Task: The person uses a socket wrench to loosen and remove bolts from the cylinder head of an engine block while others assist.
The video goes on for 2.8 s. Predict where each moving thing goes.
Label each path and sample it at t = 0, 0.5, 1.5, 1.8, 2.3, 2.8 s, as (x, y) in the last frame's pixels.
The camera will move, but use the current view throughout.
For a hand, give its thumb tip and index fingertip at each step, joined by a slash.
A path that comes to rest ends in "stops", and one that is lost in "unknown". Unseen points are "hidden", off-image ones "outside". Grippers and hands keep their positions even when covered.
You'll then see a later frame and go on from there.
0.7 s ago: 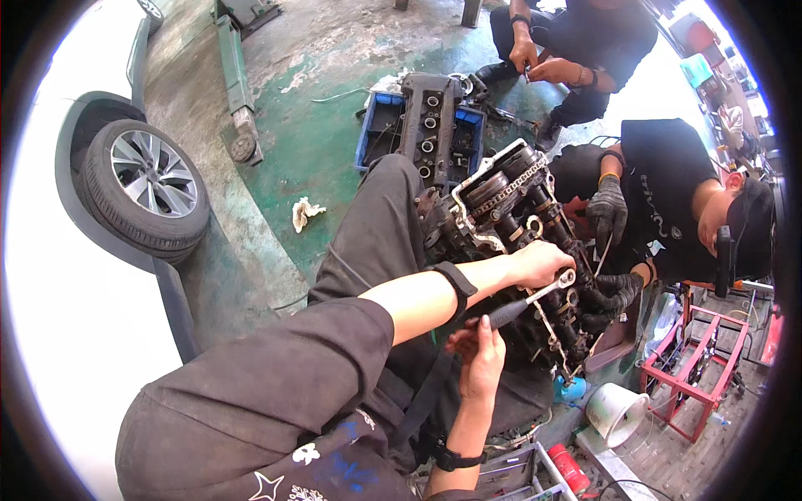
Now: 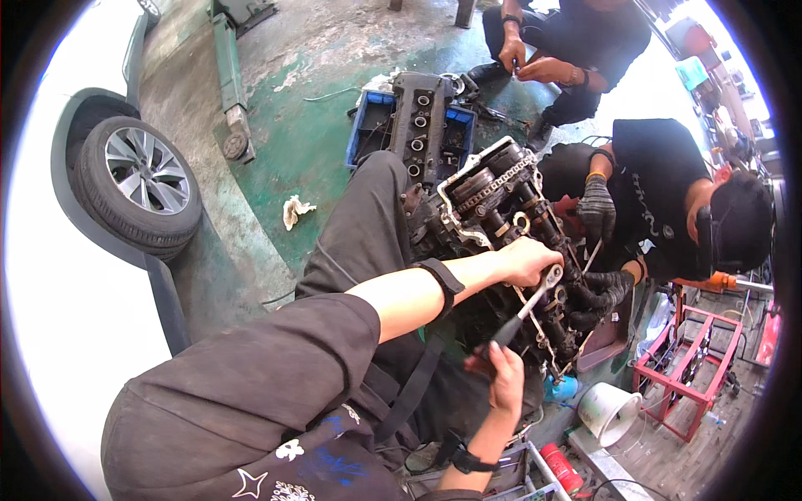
ratchet socket wrench with black handle: (520, 316) (554, 326) (538, 323) (499, 296) (537, 324) (501, 298)
right hand: (495, 339)/(481, 345) (550, 358)/(536, 362) (534, 354)/(524, 356) (460, 321)/(449, 317) (539, 356)/(523, 360) (461, 319)/(450, 318)

